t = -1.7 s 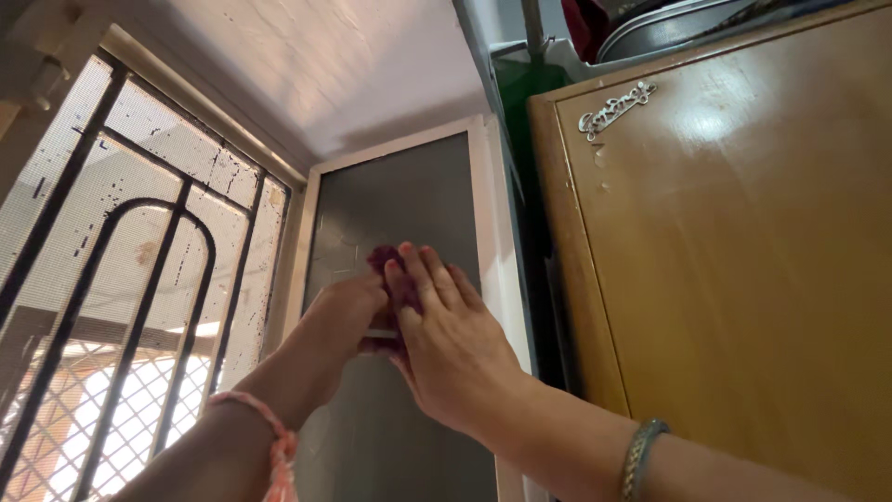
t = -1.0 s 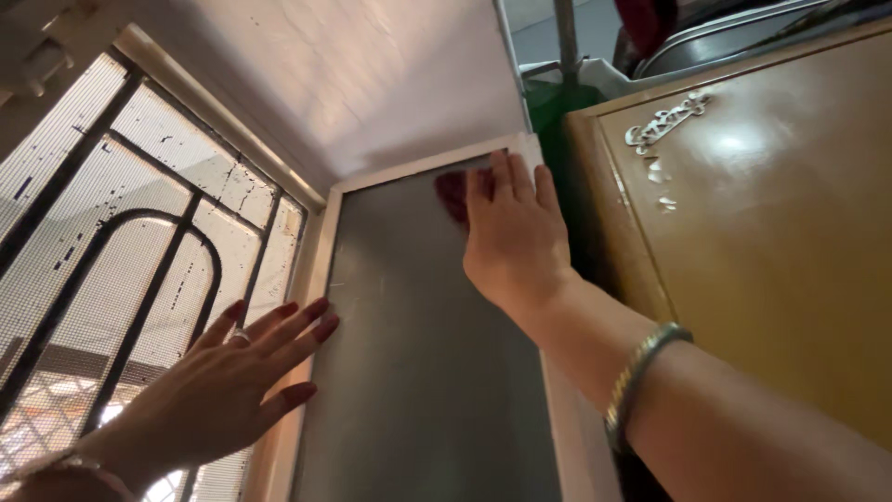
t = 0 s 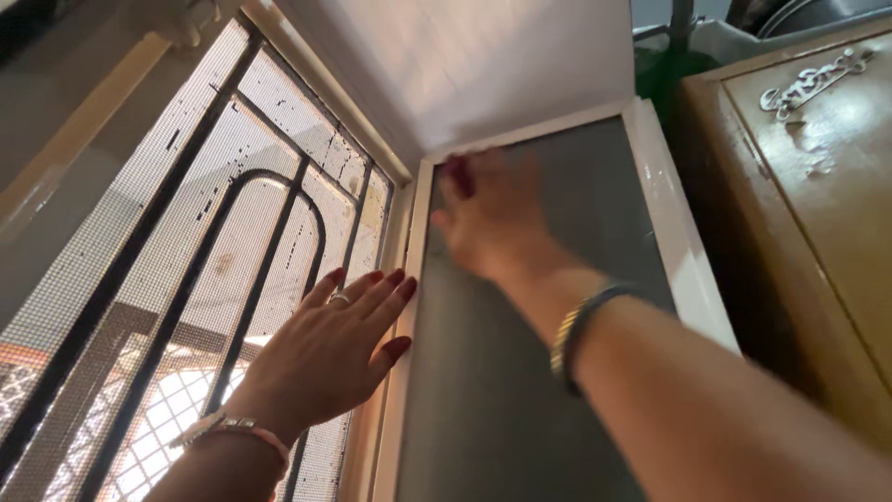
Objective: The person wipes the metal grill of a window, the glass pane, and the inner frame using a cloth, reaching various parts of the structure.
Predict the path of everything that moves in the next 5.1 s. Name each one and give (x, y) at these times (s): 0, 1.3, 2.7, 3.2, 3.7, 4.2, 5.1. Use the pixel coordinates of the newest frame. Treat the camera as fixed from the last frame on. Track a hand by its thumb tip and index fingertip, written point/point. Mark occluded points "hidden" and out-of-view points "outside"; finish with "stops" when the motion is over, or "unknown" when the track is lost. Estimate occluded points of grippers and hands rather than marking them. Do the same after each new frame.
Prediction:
maroon cleaning cloth: (463, 176) (582, 204) (423, 355) (430, 471) (429, 442) outside outside
left hand: (405, 341)/(411, 278) (406, 426)/(402, 336) outside/(390, 403) outside/(378, 474) outside/(377, 480) outside/(380, 485) outside/(514, 458)
right hand: (444, 217)/(457, 168) (538, 265)/(571, 208) (397, 439)/(422, 348) outside/(434, 486) outside/(442, 455) outside outside

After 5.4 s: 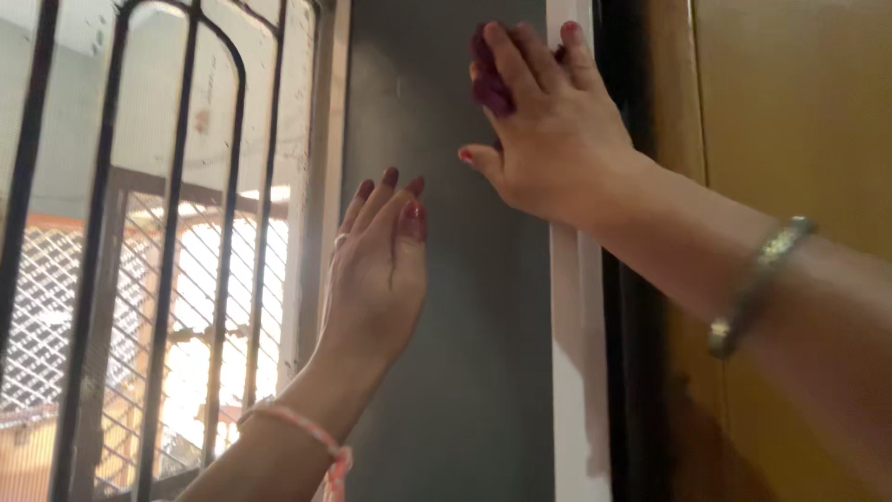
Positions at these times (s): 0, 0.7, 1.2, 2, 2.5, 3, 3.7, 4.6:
maroon cleaning cloth: (493, 72) (328, 234) (316, 443) outside outside outside outside outside
left hand: (411, 210)/(416, 189) (281, 346)/(282, 328) outside/(277, 465) outside outside outside outside outside
right hand: (464, 158)/(478, 70) (306, 307)/(328, 230) outside/(315, 464) outside outside outside outside outside

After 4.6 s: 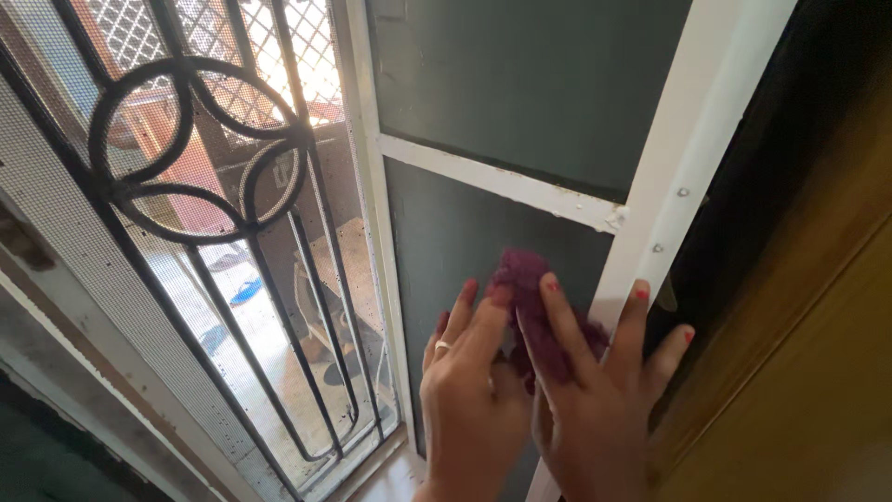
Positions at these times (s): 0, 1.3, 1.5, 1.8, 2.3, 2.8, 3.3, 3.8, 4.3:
maroon cleaning cloth: (532, 310) (420, 383) (405, 417) (365, 384) (396, 475) (405, 343) (483, 227) (524, 191) (389, 177)
left hand: (498, 351)/(508, 292) (359, 428)/(369, 406) (310, 386)/(340, 373) (313, 367)/(343, 349) (332, 361)/(334, 308) (394, 338)/(395, 315) (509, 297)/(491, 249) (600, 292)/(552, 211) (432, 230)/(405, 188)
right hand: (540, 368)/(530, 306) (487, 400)/(470, 326) (505, 400)/(490, 353) (443, 430)/(458, 364) (437, 423)/(423, 377) (443, 384)/(461, 276) (527, 321)/(488, 253) (536, 312)/(515, 259) (444, 298)/(428, 249)

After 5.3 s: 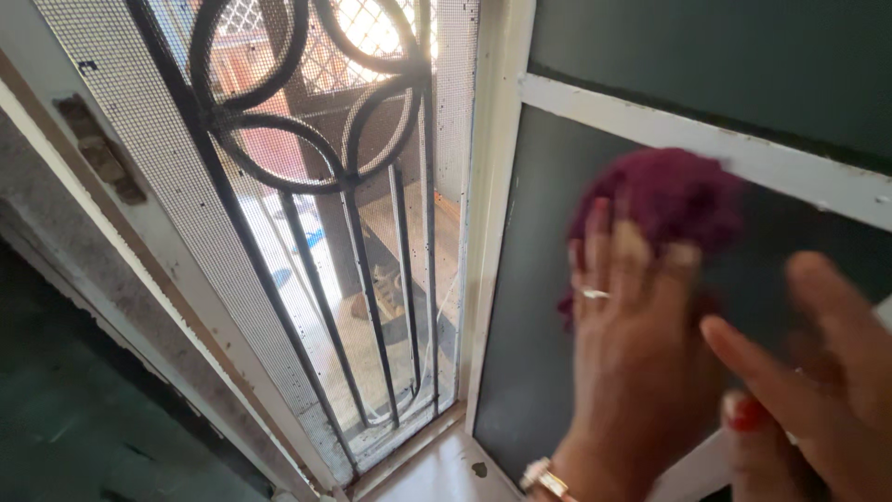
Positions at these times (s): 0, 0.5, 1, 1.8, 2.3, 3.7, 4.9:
maroon cleaning cloth: (662, 206) (601, 325) (679, 289) (617, 279) (592, 252) (504, 286) (793, 281)
left hand: (724, 308)/(704, 252) (673, 396)/(626, 321) (767, 399)/(725, 312) (583, 280)/(625, 308) (562, 248)/(596, 261) (476, 299)/(492, 284) (740, 306)/(751, 309)
right hand: (736, 378)/(724, 329) (669, 389)/(659, 328) (767, 406)/(772, 333) (627, 382)/(638, 307) (597, 328)/(602, 276) (509, 337)/(510, 302) (794, 374)/(812, 328)

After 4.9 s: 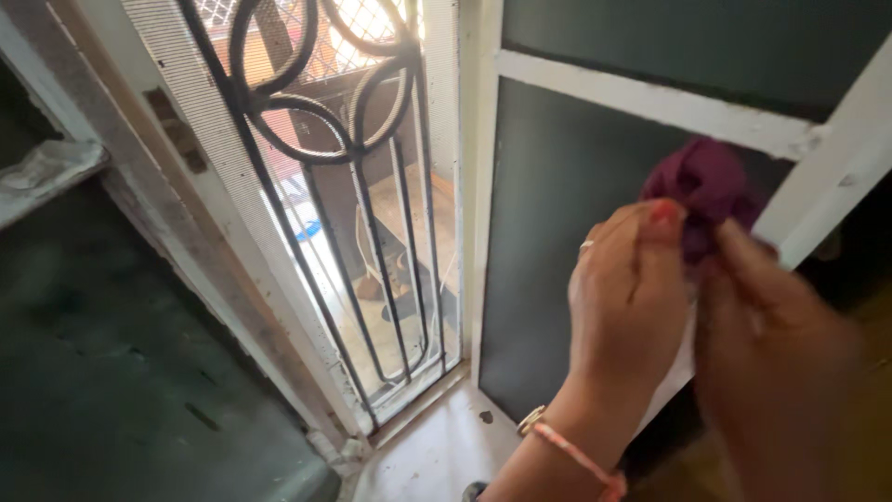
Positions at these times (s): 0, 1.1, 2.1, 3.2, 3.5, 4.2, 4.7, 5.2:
maroon cleaning cloth: (704, 195) (803, 212) outside (706, 395) outside (654, 424) (694, 378) outside
left hand: (662, 215)/(677, 221) (793, 272)/(775, 268) outside (696, 408)/(676, 394) outside/(887, 233) (653, 466)/(650, 452) (710, 414)/(698, 408) outside/(878, 231)
right hand: (708, 267)/(723, 232) (787, 299)/(751, 279) outside (713, 413)/(712, 396) (841, 311)/(840, 284) (643, 462)/(645, 446) (688, 405)/(677, 396) (869, 274)/(883, 238)

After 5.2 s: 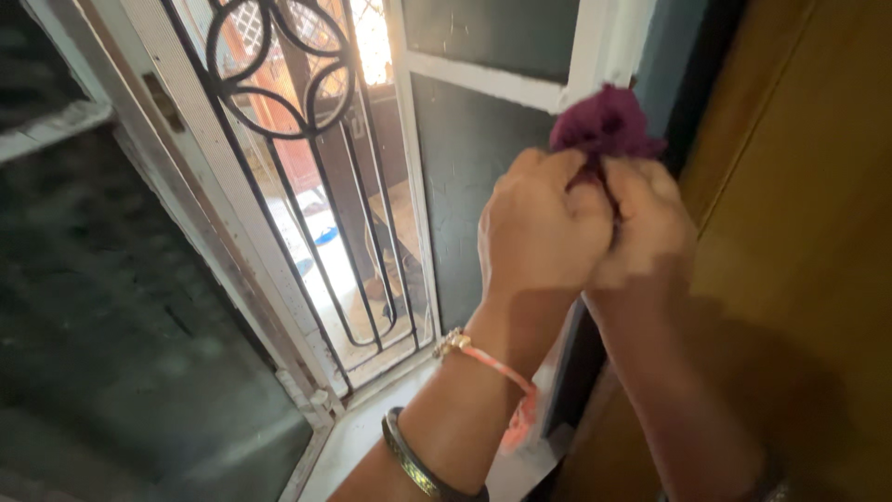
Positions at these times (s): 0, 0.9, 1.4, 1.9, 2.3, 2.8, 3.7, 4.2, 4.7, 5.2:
maroon cleaning cloth: (604, 128) (551, 361) outside hidden hidden hidden hidden hidden hidden hidden
left hand: (584, 181)/(589, 162) (546, 376)/(544, 377) (612, 14)/(619, 4) unknown
right hand: (578, 190)/(591, 166) (548, 381)/(548, 375) outside unknown

